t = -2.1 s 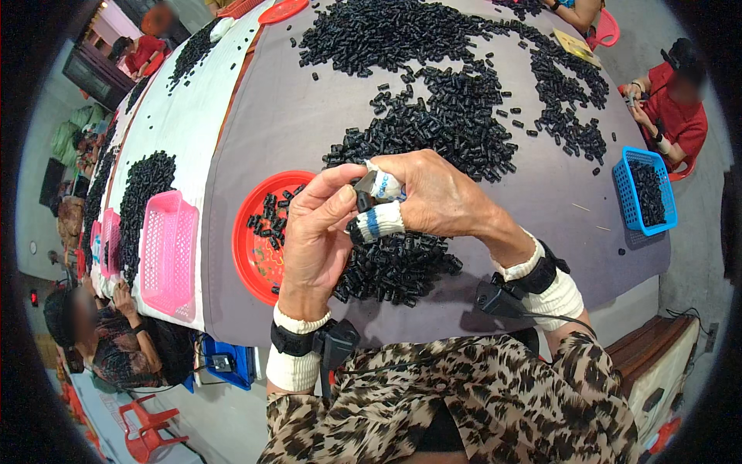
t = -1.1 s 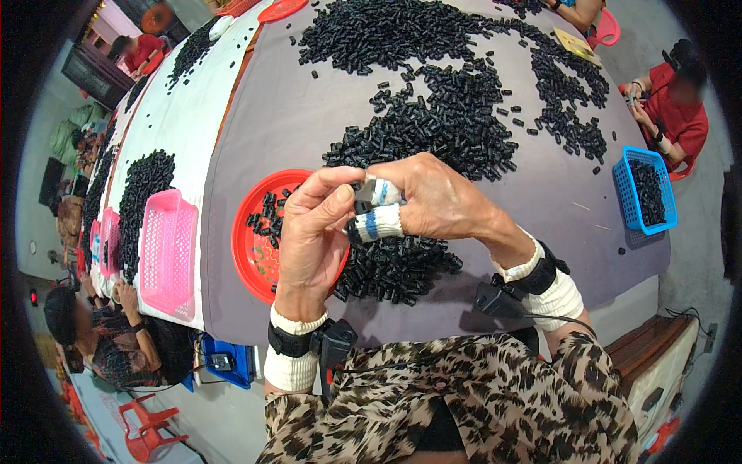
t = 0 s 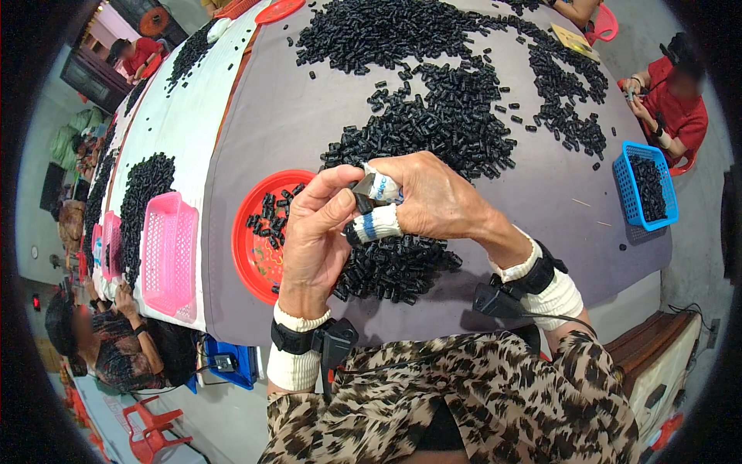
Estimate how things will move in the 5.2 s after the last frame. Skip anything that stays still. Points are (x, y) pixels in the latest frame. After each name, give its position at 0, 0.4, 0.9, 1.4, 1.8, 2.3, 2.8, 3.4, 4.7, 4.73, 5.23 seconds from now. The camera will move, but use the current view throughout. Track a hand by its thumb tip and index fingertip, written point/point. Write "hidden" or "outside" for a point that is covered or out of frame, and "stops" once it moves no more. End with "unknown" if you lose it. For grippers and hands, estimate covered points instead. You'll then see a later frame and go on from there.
small trimming knife: (364, 186) (367, 185) (369, 178) (369, 180) (366, 185) (367, 190) (368, 186) (365, 198) (420, 169) (415, 168) (376, 163)
small black plastic cylinder: hidden hidden hidden hidden hidden hidden hidden hidden (397, 198) (394, 197) (351, 185)
right hand: (361, 226)/(379, 200) (361, 224)/(382, 201) (358, 222)/(376, 200) (359, 222)/(378, 200) (361, 227)/(383, 202) (362, 229)/(382, 206) (360, 230)/(382, 206) (360, 237)/(379, 213) (419, 191)/(430, 189) (414, 190)/(426, 188) (366, 198)/(373, 181)

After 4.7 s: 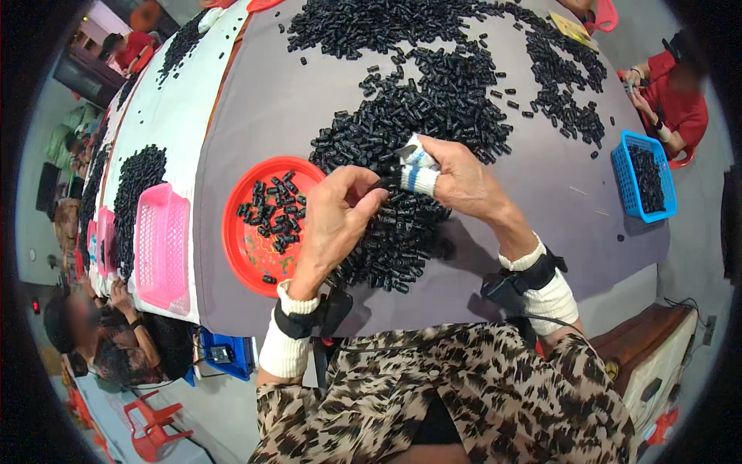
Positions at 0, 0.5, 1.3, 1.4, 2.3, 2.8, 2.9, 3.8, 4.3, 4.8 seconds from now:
small trimming knife: (405, 152) (361, 147) (344, 139) (344, 138) (359, 145) (347, 163) (347, 161) (348, 172) (358, 162) (354, 172)
small black plastic cylinder: (384, 183) (335, 171) (307, 159) (309, 159) (326, 169) (329, 178) (332, 179) (343, 186) (350, 182) (349, 189)
left hand: (378, 194)/(371, 185) (333, 181)/(328, 157) (303, 173)/(302, 148) (304, 172)/(303, 147) (315, 178)/(316, 147) (311, 176)/(322, 149) (314, 180)/(326, 155) (325, 180)/(338, 156) (331, 174)/(346, 153) (332, 177)/(343, 159)
right hand: (404, 176)/(416, 173) (351, 184)/(358, 166) (323, 182)/(331, 161) (325, 180)/(330, 158) (342, 186)/(357, 166) (336, 218)/(352, 184) (335, 217)/(354, 183) (342, 212)/(367, 183) (348, 211)/(371, 186) (343, 221)/(370, 187)

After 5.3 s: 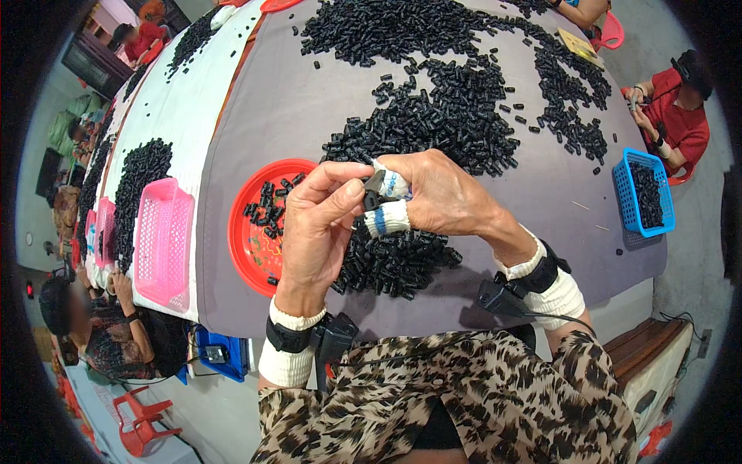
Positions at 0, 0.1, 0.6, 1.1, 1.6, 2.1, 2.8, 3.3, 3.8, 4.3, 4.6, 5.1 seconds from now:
small trimming knife: (376, 182) (376, 183) (371, 198) (376, 177) (373, 183) (374, 187) (379, 186) (382, 184) (381, 188) (385, 174) (383, 180) (386, 183)
small black plastic cylinder: (371, 198) (371, 199) (367, 207) (365, 197) (369, 200) (371, 201) (375, 200) (376, 198) (377, 201) (373, 191) (366, 194) (339, 198)
left hand: (357, 183)/(364, 168) (359, 183)/(366, 168) (357, 189)/(364, 174) (348, 185)/(361, 168) (349, 186)/(363, 171) (351, 185)/(365, 171) (358, 188)/(370, 172) (359, 185)/(370, 169) (360, 187)/(370, 172) (359, 188)/(369, 167) (359, 193)/(364, 173) (328, 189)/(333, 173)
right hand: (365, 225)/(387, 195) (368, 224)/(386, 195) (364, 230)/(386, 207) (368, 223)/(383, 196) (368, 228)/(382, 195) (369, 223)/(383, 194) (370, 226)/(388, 198) (370, 224)/(394, 198) (372, 224)/(387, 197) (368, 217)/(389, 199) (368, 220)/(391, 204) (382, 214)/(400, 198)

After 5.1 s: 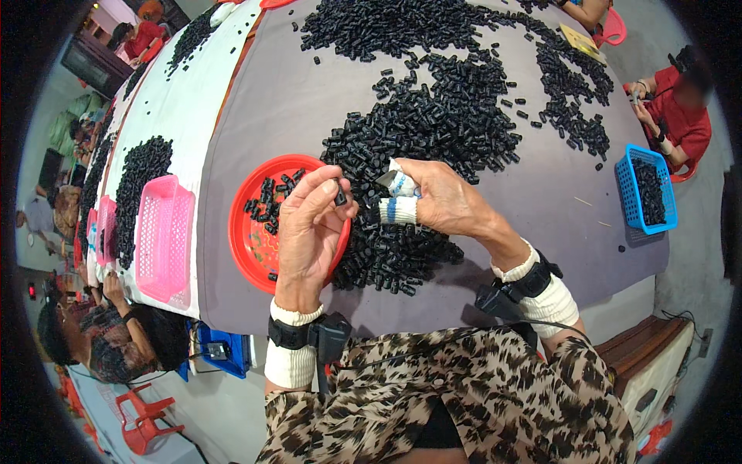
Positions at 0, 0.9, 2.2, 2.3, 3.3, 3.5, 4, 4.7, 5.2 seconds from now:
small trimming knife: (386, 179) (446, 146) (393, 162) (388, 163) (356, 161) (359, 163) (359, 171) (361, 177) (367, 181)
small black plastic cylinder: hidden (362, 186) (341, 175) (337, 175) (338, 184) (346, 184) (348, 188) (357, 192) (362, 192)
left hand: (327, 184)/(333, 168) (357, 187)/(355, 178) (326, 171)/(342, 152) (320, 172)/(338, 153) (327, 187)/(336, 159) (332, 184)/(342, 157) (332, 190)/(342, 160) (341, 189)/(349, 161) (347, 186)/(357, 162)
right hand: (382, 210)/(400, 193) (460, 163)/(448, 164) (387, 192)/(402, 179) (377, 197)/(395, 180) (347, 207)/(366, 179) (351, 206)/(368, 177) (357, 213)/(373, 185) (357, 218)/(382, 189) (362, 218)/(376, 189)

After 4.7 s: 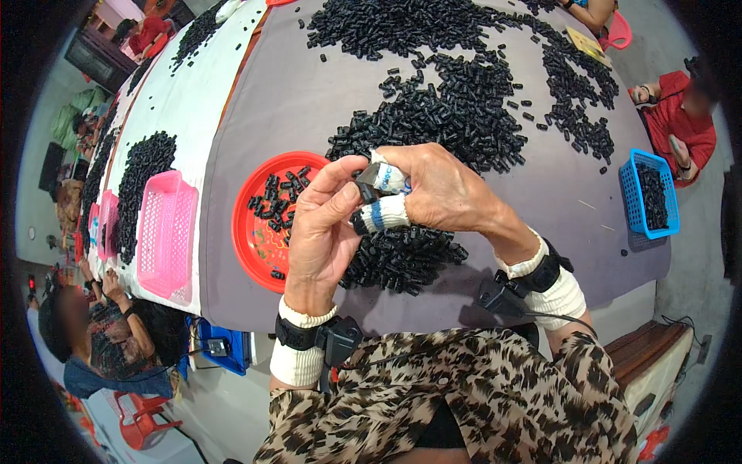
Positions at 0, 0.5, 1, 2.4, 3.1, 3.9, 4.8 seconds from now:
small trimming knife: (369, 175) (375, 179) (379, 176) (378, 181) (380, 172) (381, 164) (374, 182)

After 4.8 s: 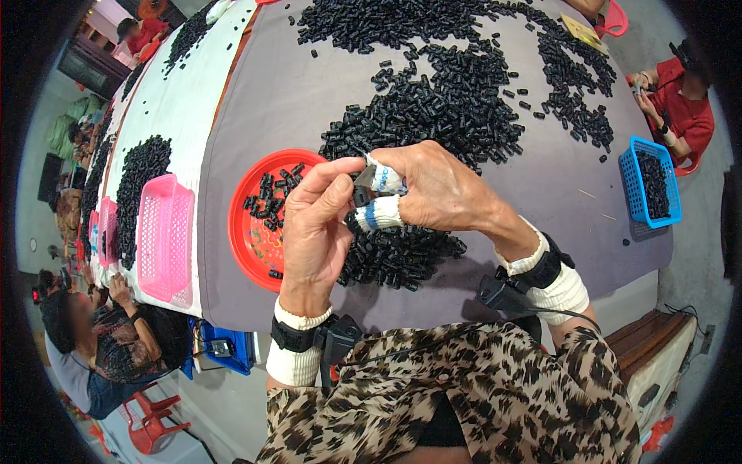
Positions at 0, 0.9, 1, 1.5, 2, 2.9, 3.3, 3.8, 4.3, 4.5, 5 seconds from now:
small trimming knife: (365, 177) (365, 186) (369, 173) (365, 172) (364, 178) (366, 181) (424, 139) (437, 152) (444, 157) (441, 155) (376, 143)
small black plastic cylinder: (361, 195) (360, 198) (356, 187) (357, 189) (361, 194) (353, 184) (342, 204) (333, 222) stops
small black plastic cylinder: hidden hidden hidden hidden hidden hidden hidden hidden hidden (407, 179) (343, 174)
left hand: (341, 180)/(353, 162) (343, 179)/(354, 158) (339, 176)/(351, 155) (337, 183)/(349, 158) (343, 185)/(352, 161) (337, 180)/(344, 158) (267, 193)/(268, 184) (419, 190)/(402, 182) (413, 192)/(411, 186) (403, 185)/(405, 177) (338, 187)/(337, 164)
right hand: (363, 216)/(377, 183) (372, 215)/(384, 194) (368, 209)/(382, 189) (359, 215)/(382, 187) (362, 216)/(379, 184) (369, 213)/(384, 192) (424, 163)/(436, 159) (447, 168)/(455, 165) (453, 179)/(447, 172) (441, 179)/(442, 170) (368, 181)/(375, 160)

